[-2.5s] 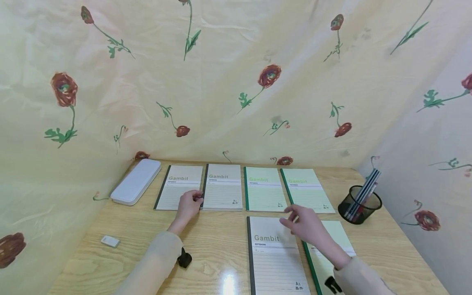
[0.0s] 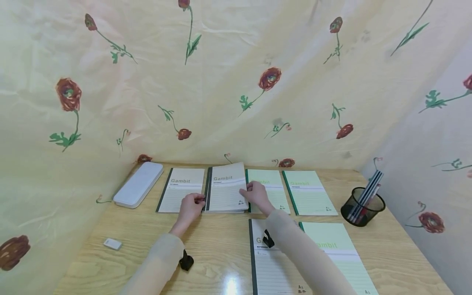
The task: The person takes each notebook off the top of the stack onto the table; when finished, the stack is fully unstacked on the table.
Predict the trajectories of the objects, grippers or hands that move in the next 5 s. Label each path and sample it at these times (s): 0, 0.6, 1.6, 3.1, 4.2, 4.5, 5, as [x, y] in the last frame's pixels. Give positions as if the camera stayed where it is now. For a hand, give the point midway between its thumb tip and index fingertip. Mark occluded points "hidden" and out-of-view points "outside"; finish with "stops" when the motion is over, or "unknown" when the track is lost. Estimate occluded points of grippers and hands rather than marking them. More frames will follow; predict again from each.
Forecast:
gray Gambit notebook: [227, 188] [234, 197] [228, 243] [222, 256] stops
left hand: [212, 200] [212, 200] [212, 200] [212, 200] [211, 195] [213, 190] [218, 189]
right hand: [251, 190] [256, 198] [253, 244] [252, 243] [254, 197] [251, 199] [250, 202]

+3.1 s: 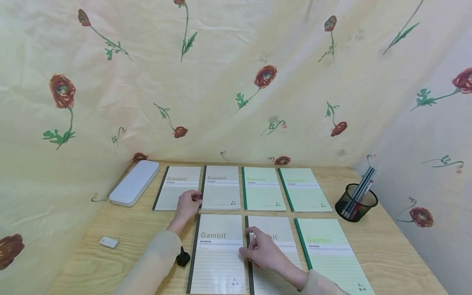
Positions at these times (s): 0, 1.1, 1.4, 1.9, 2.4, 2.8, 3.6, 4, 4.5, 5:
gray Gambit notebook: [221, 187] [221, 187] [221, 187] [221, 187] [221, 187] [221, 187] [214, 185] [191, 188] [171, 208] [160, 246]
left hand: [209, 198] [208, 193] [210, 188] [214, 187] [213, 188] [212, 187] [200, 181] [181, 187] [159, 207] [148, 241]
right hand: [249, 239] [250, 194] [248, 197] stops

